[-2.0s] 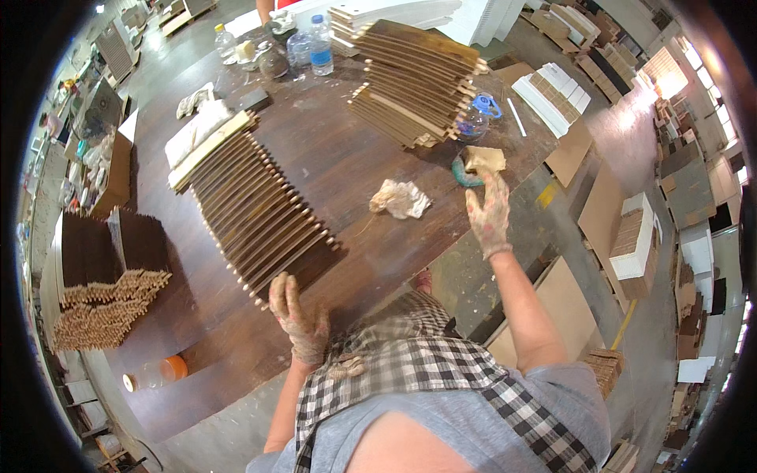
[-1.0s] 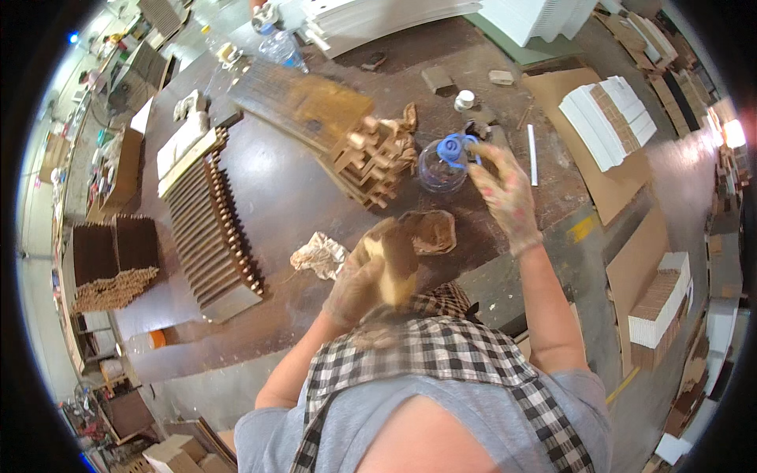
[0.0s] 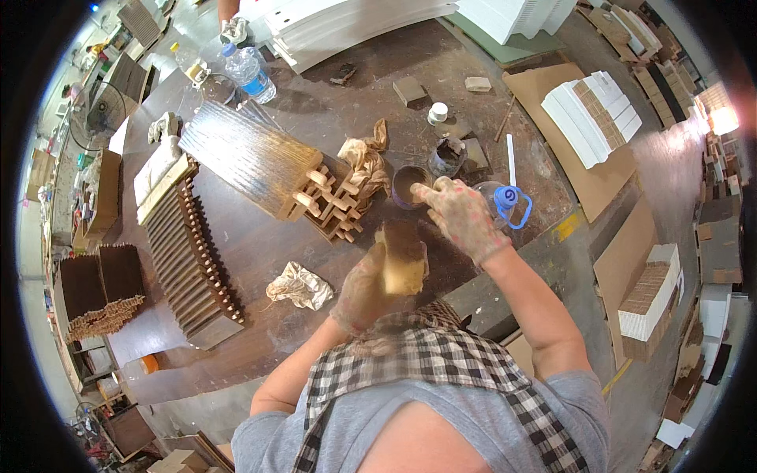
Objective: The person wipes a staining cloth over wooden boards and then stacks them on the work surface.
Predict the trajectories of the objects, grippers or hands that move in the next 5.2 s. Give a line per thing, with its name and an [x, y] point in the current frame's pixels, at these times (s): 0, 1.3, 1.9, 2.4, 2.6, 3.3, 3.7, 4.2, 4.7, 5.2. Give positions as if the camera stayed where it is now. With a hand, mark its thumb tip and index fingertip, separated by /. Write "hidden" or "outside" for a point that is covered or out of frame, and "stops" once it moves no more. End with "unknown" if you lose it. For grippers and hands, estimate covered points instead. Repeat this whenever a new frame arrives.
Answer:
stained yellow sponge: [403, 257] [410, 245] [398, 257] [406, 251] [409, 243] [417, 275] [457, 257] [461, 246] [464, 234] [468, 222]
gray-brown sanding sponge block: [477, 84] [477, 84] [477, 84] [477, 84] [477, 84] [477, 84] [477, 84] [477, 84] [469, 88] [490, 105]
left hand: [403, 265]/[405, 244] [394, 246]/[400, 229] [402, 278]/[395, 243] [408, 266]/[403, 237] [404, 251]/[405, 233] [419, 284]/[422, 252] [451, 265]/[453, 237] [443, 243]/[445, 222] [439, 225]/[448, 200] [454, 200]/[458, 176]
right hand: [440, 209]/[429, 191] [425, 187]/[431, 190] [421, 183]/[428, 185] [421, 181]/[426, 183] [426, 183]/[431, 185] [432, 181]/[436, 181] [428, 179]/[432, 171] [501, 99]/[493, 97] [473, 93]/[472, 73] [502, 97]/[483, 101]

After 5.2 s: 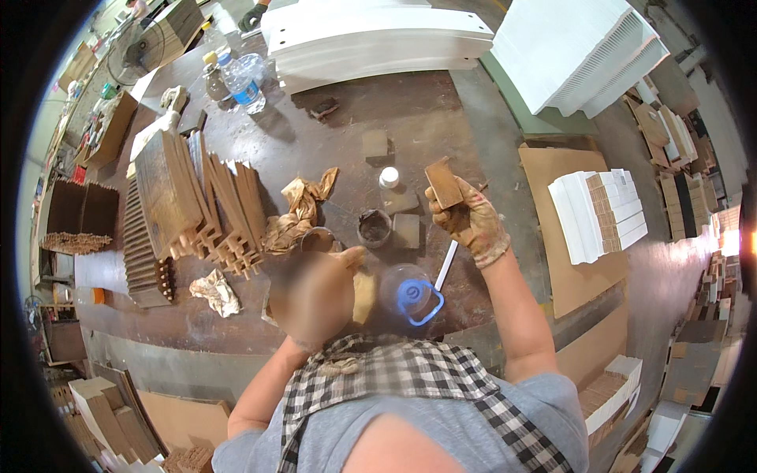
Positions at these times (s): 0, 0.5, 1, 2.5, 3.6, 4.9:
clear plastic jug with blue cap and handle: [409, 293] [409, 293] [409, 293] [428, 280] stops
gray-brown sanding sponge block: [444, 183] [360, 285] [361, 336] [339, 313] [326, 332] [331, 337]
left hand: [347, 275]/[358, 253] [365, 307]/[350, 251] [352, 333]/[366, 305] [319, 301]/[345, 285] [321, 337]/[341, 293] [331, 353]/[329, 322]
right hand: [459, 177]/[437, 176] [376, 287]/[369, 273] [380, 330]/[372, 322] [435, 276]/[448, 255] [338, 326]/[335, 308] [331, 336]/[335, 322]

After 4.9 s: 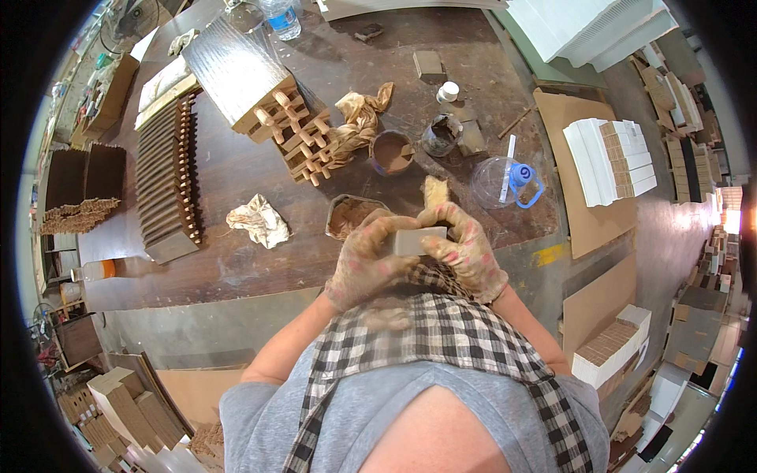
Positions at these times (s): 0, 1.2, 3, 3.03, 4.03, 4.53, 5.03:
flat wooden stir stick: [402, 156] [396, 162] [399, 172] [398, 174] [398, 173] [409, 172] [408, 170]
gray-brown sanding sponge block: [420, 241] [366, 192] [374, 175] [373, 174] [376, 166] stops
left hand: [416, 263]/[414, 226] [349, 184]/[365, 173] [372, 187]/[369, 162] [371, 186]/[369, 161] [378, 175]/[378, 152] [378, 180]/[378, 155] [369, 166]/[377, 151]
right hand: [421, 238]/[422, 225] [405, 150]/[409, 148] [401, 156]/[408, 154] [401, 157]/[409, 154] [397, 169]/[401, 165] [410, 156]/[416, 153] [407, 156]/[415, 155]

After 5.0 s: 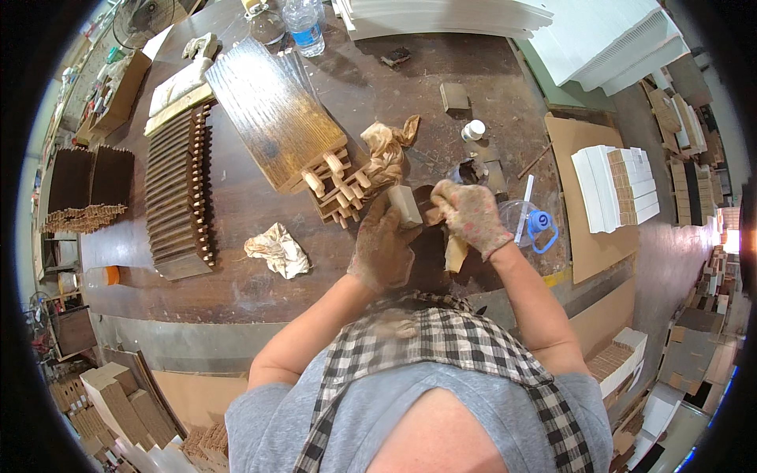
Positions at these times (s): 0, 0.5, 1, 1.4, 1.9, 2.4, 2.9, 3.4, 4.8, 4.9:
flat wooden stir stick: [434, 215] [429, 214] [437, 214] [442, 209] [442, 208] [437, 214] [441, 206] [435, 211] [450, 219] [445, 222]
gray-brown sanding sponge block: [405, 207] [400, 219] [402, 221] [401, 216] [416, 221] [417, 229] [405, 228] [403, 221] [422, 228] [427, 230]
left hand: [395, 207]/[402, 189] [389, 219]/[396, 201] [393, 224]/[395, 198] [385, 219]/[390, 195] [399, 219]/[409, 200] [401, 227]/[413, 206] [389, 226]/[399, 208] [388, 223]/[398, 204] [413, 229]/[425, 208] [411, 228]/[427, 209]
right hand: [433, 198]/[440, 197] [438, 204]/[440, 202] [453, 212]/[451, 204] [462, 212]/[459, 208] [476, 210]/[465, 208] [471, 215]/[461, 215] [464, 204]/[459, 199] [453, 206]/[451, 201] [486, 225]/[474, 218] [473, 224]/[462, 219]

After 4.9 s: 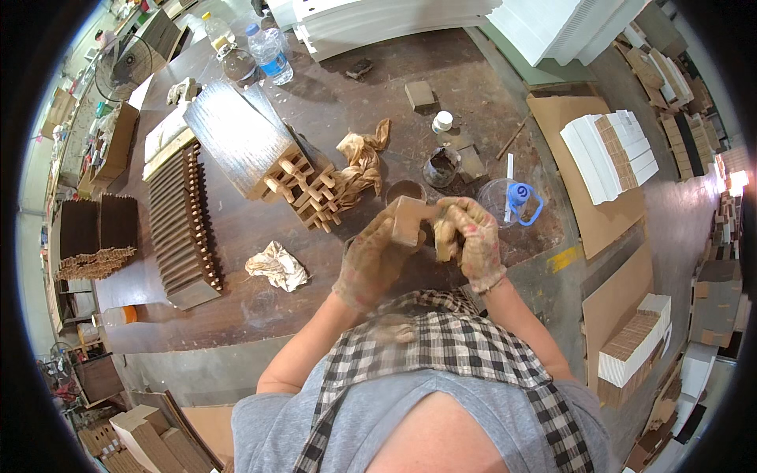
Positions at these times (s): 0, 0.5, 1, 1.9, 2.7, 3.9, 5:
gray-brown sanding sponge block: [408, 222] [402, 225] [400, 220] [400, 220] [407, 232] [400, 230] [378, 235]
left hand: [391, 223]/[406, 203] [386, 227]/[402, 207] [391, 228]/[398, 205] [404, 235]/[401, 206] [390, 230]/[409, 213] [383, 230]/[403, 216] [372, 245]/[383, 230]
right hand: [453, 209]/[441, 206] [446, 206]/[434, 205] [452, 210]/[439, 209] [449, 209]/[436, 206] [468, 217]/[454, 219] [469, 208]/[455, 209] [457, 199]/[448, 195]

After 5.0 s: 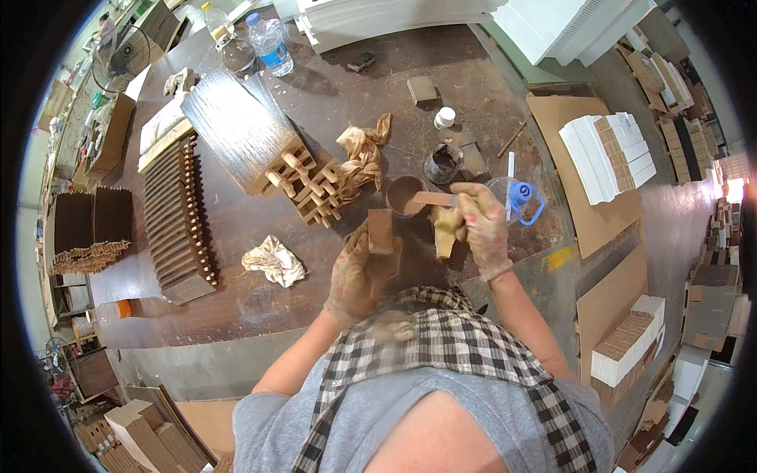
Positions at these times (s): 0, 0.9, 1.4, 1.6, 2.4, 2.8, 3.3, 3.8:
clear plastic jug with blue cap and handle: [509, 199] [526, 199] [407, 189] [393, 201] stops
flat wooden stir stick: [435, 199] [419, 200] hidden hidden hidden hidden hidden hidden
gray-brown sanding sponge block: [380, 231] [385, 219] [364, 258] [341, 267] [281, 281] [253, 266] [265, 286] [221, 235]
left hand: [374, 241]/[384, 225] [375, 226]/[383, 208] [350, 264]/[363, 241] [324, 275]/[342, 248] [264, 294]/[276, 262] [210, 300]/[221, 284] [218, 305]/[226, 287] [190, 294]/[155, 279]
right hand: [461, 196]/[452, 192] [543, 188]/[548, 171] [416, 174]/[412, 151] [438, 198]/[438, 180] [290, 278]/[281, 269] [262, 266]/[249, 259] [279, 291]/[262, 281] [224, 237]/[224, 221]

